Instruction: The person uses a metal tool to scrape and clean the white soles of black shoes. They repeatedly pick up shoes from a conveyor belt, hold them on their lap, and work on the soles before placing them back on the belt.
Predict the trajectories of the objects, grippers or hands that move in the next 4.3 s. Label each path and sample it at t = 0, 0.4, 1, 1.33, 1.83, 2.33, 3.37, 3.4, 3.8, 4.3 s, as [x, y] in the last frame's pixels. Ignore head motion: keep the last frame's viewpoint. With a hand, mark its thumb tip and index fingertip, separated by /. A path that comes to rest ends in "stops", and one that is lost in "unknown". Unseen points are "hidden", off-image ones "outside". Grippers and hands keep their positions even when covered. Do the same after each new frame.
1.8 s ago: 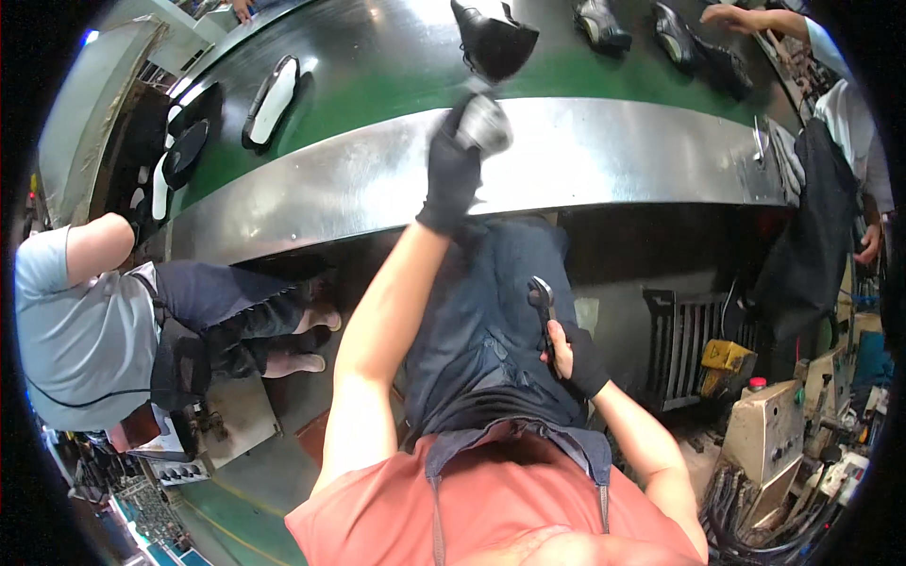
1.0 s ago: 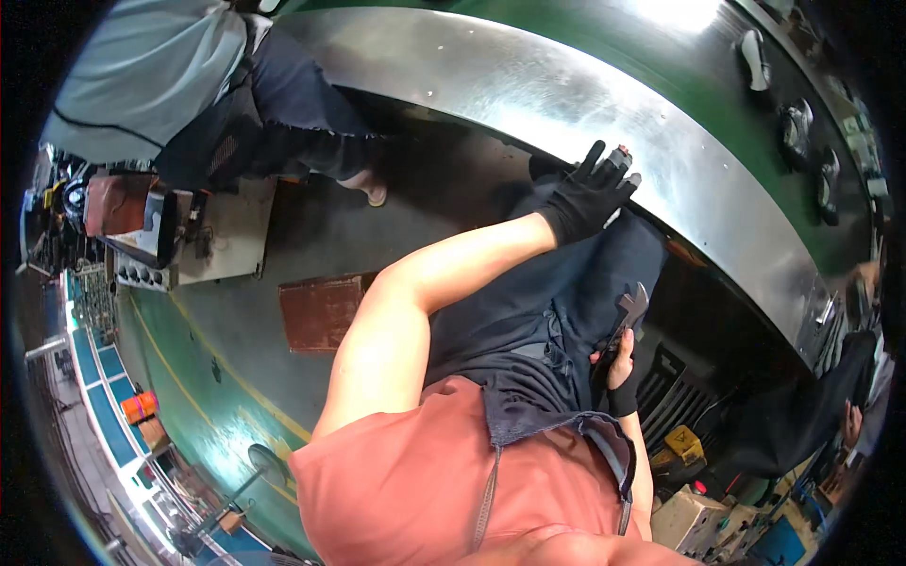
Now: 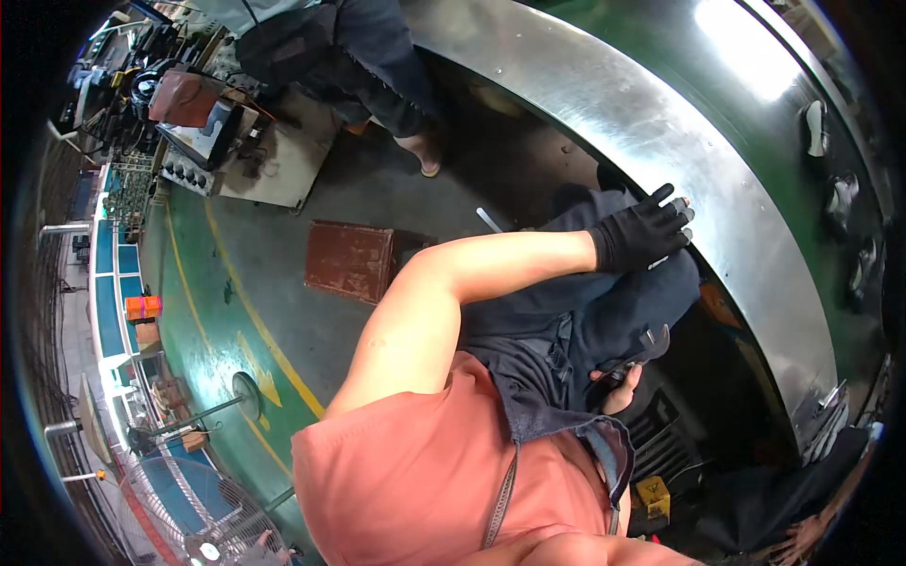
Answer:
metal lasting pliers: [634, 358] [640, 366] [639, 370] [636, 362] [638, 366] [641, 358] [640, 288] [640, 286] [613, 324] [576, 372]
black shoe with white sole: outside outside outside outside outside [616, 156] [676, 288] [677, 287] [630, 322] [621, 312]
left hand: [669, 247]/[686, 234] [680, 273]/[703, 262] [645, 252]/[661, 233] [573, 5]/outside [589, 18]/outside [556, 117]/[573, 93] [685, 222]/[687, 264] [686, 223]/[686, 265] [595, 294]/[623, 298] [599, 254]/[628, 275]
right hand: [640, 368]/[616, 357] [642, 374]/[615, 364] [645, 380]/[609, 376] [630, 371]/[595, 367] [632, 358]/[594, 362] [637, 364]/[597, 369] [628, 308]/[609, 313] [624, 305]/[610, 308] [545, 396]/[551, 388] [572, 372]/[578, 360]

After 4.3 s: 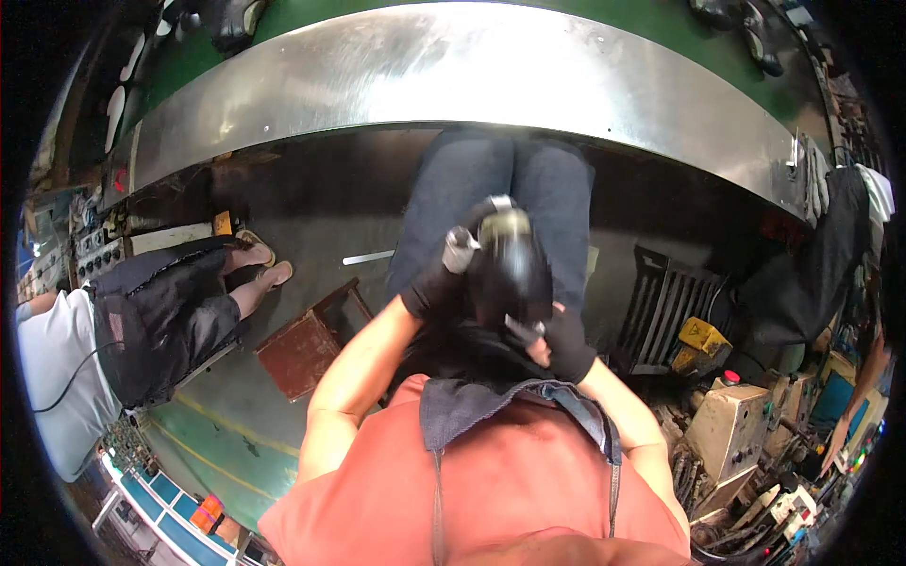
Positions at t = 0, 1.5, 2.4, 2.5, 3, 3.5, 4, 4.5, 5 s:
metal lasting pliers: [524, 334] [534, 230] [531, 309] [548, 328] [578, 298] [536, 256] [513, 297] [489, 300] [551, 241]
black shoe with white sole: [510, 276] [516, 232] [526, 234] [512, 254] [532, 218] [526, 198] [517, 196] [520, 206] [526, 209]
left hand: [458, 223]/[505, 211] [516, 240]/[483, 192] [498, 315]/[476, 253] [462, 323]/[452, 260] [505, 265]/[481, 218] [502, 255]/[485, 215] [505, 237]/[473, 191] [492, 255]/[483, 199] [482, 197]/[511, 210]
right hand: [520, 338]/[518, 321] [551, 261]/[574, 254] [547, 326]/[559, 319] [562, 344]/[571, 338] [582, 322]/[587, 333] [548, 272]/[572, 259] [529, 318]/[558, 307] [502, 341]/[524, 326] [568, 265]/[581, 273]

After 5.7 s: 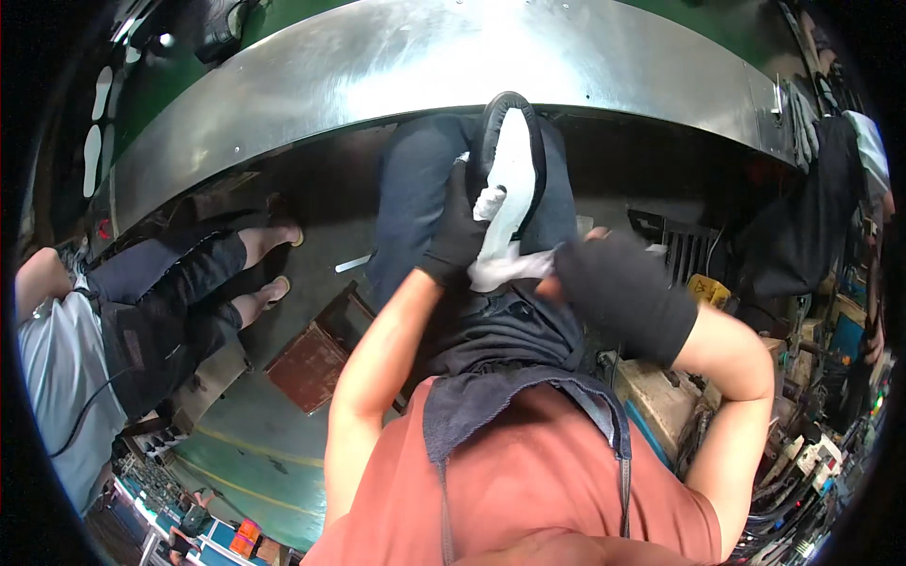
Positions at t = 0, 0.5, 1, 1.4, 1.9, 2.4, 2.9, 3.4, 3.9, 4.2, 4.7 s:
metal lasting pliers: [521, 267] [522, 261] [530, 220] [566, 206] [560, 229] [576, 240] [576, 243] [566, 237] [561, 217] [522, 196] [540, 236]
black shoe with white sole: [505, 184] [506, 191] [514, 188] [508, 199] outside outside stops
black shoe with white sole: [224, 28] [224, 28] [224, 28] [224, 28] [224, 28] [224, 28] outside outside [397, 203] [441, 253] [472, 210]
left hand: [491, 191]/[472, 163] [472, 166]/[497, 181] [517, 218]/[491, 171] [522, 234]/[486, 163] outside [378, 105]/[374, 83] outside outside [390, 206]/[393, 187] [459, 281]/[433, 200] [450, 111]/[488, 130]
right hand: [542, 296]/[576, 275] [541, 276]/[561, 270] [551, 242]/[563, 236] [573, 223]/[555, 251] [571, 242]/[544, 269] [584, 248]/[551, 279] [581, 251]/[547, 275] [577, 242]/[544, 273] [573, 230]/[539, 260] [536, 228]/[513, 239] [551, 265]/[527, 273]

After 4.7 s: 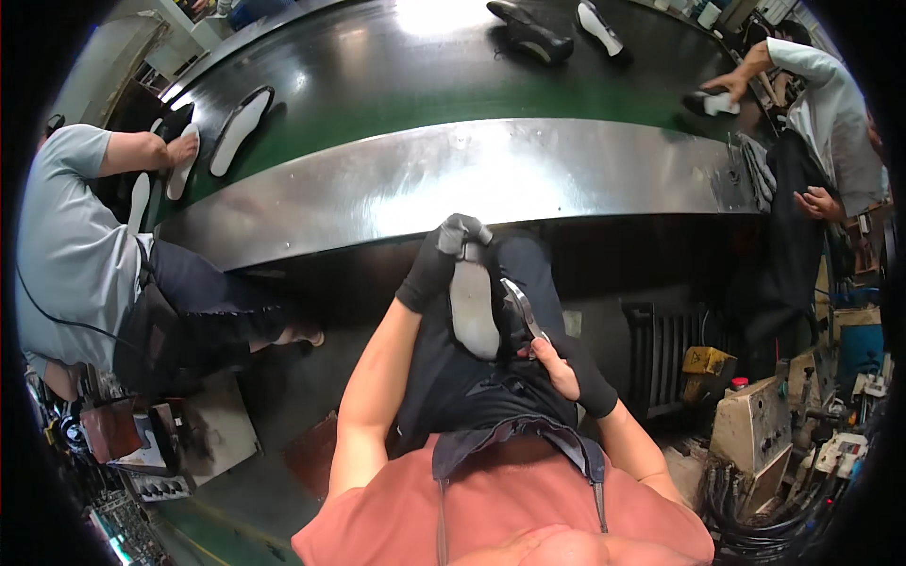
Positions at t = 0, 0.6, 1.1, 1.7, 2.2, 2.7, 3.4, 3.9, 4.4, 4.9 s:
metal lasting pliers: [527, 317] [504, 298] [508, 325] [508, 340] [508, 353] [523, 287] [531, 295] [537, 329] [512, 321] [552, 342]
black shoe with white sole: [474, 297] [487, 300] [487, 305] [483, 365] [479, 311] [490, 310] [501, 300] [496, 312] [502, 304] [433, 332]
left hand: [457, 227]/[484, 241] [482, 239]/[514, 251] [487, 264]/[505, 261] [492, 404]/[458, 329] [446, 299]/[482, 286] [501, 328]/[464, 292] [493, 286]/[473, 265] [482, 361]/[475, 341] [504, 350]/[491, 324] [425, 358]/[406, 302]
right hand: [536, 337]/[520, 348] [509, 326]/[509, 343] [515, 338]/[509, 360] [525, 442]/[528, 424] [510, 378]/[514, 375] [534, 294]/[536, 311] [544, 300]/[568, 313] [544, 344]/[548, 348] [522, 334]/[534, 335] [559, 359]/[571, 361]

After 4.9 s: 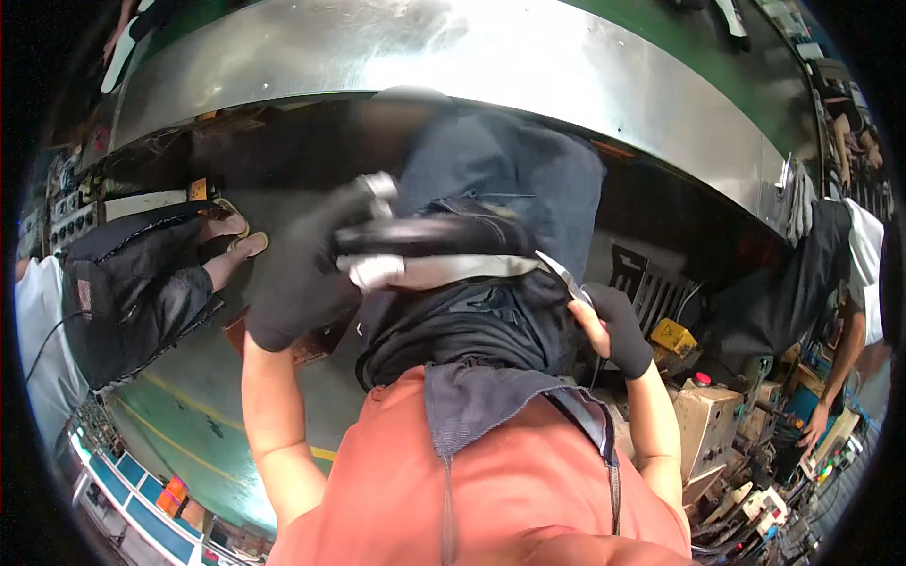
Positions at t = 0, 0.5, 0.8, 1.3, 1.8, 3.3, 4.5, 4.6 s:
metal lasting pliers: [565, 280] [560, 258] [527, 246] [547, 243] [465, 327] [565, 227] [536, 204] [520, 206]
black shoe with white sole: [439, 250] [534, 205] [518, 195] [507, 186] [506, 192] [511, 192] [508, 206] [507, 204]
left hand: [413, 274]/[401, 189] [503, 262]/[479, 209] [502, 268]/[474, 212] [500, 222]/[474, 177] [499, 223]/[487, 173] [511, 183]/[487, 147] [515, 231]/[500, 167] [511, 236]/[497, 167]
right hand: [569, 305]/[579, 310] [573, 288]/[576, 295] [546, 264]/[569, 260] [563, 266]/[587, 262] [494, 337]/[520, 318] [589, 250]/[616, 254] [546, 257]/[564, 247] [545, 247]/[566, 239]

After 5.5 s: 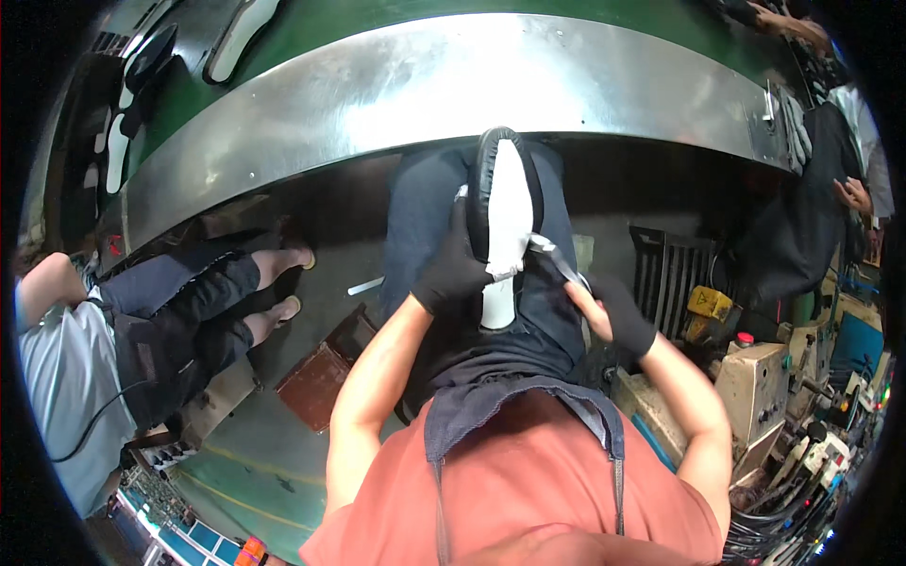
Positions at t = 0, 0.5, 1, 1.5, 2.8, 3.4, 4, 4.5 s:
metal lasting pliers: [559, 263] [568, 273] [575, 280] [591, 283] [562, 268] [520, 227] [525, 304] [527, 356]
black shoe with white sole: [504, 226] outside outside outside outside outside hidden hidden
black shoe with white sole: [241, 38] [241, 38] [241, 38] [246, 24] [443, 262] [505, 243] [458, 310] [460, 290]
left hand: [520, 270]/[472, 187] [595, 123]/[587, 81] [393, 130]/[382, 109] [245, 49]/[217, 61] [496, 159]/[511, 151] [473, 147]/[512, 161] [458, 350]/[488, 280] [440, 235]/[479, 222]
right hand: [567, 286]/[573, 299] [569, 286]/[554, 310] [577, 292]/[556, 309] [587, 297]/[563, 308] [569, 298]/[554, 322] [523, 250]/[511, 280] [527, 380]/[534, 362] [518, 359]/[522, 335]

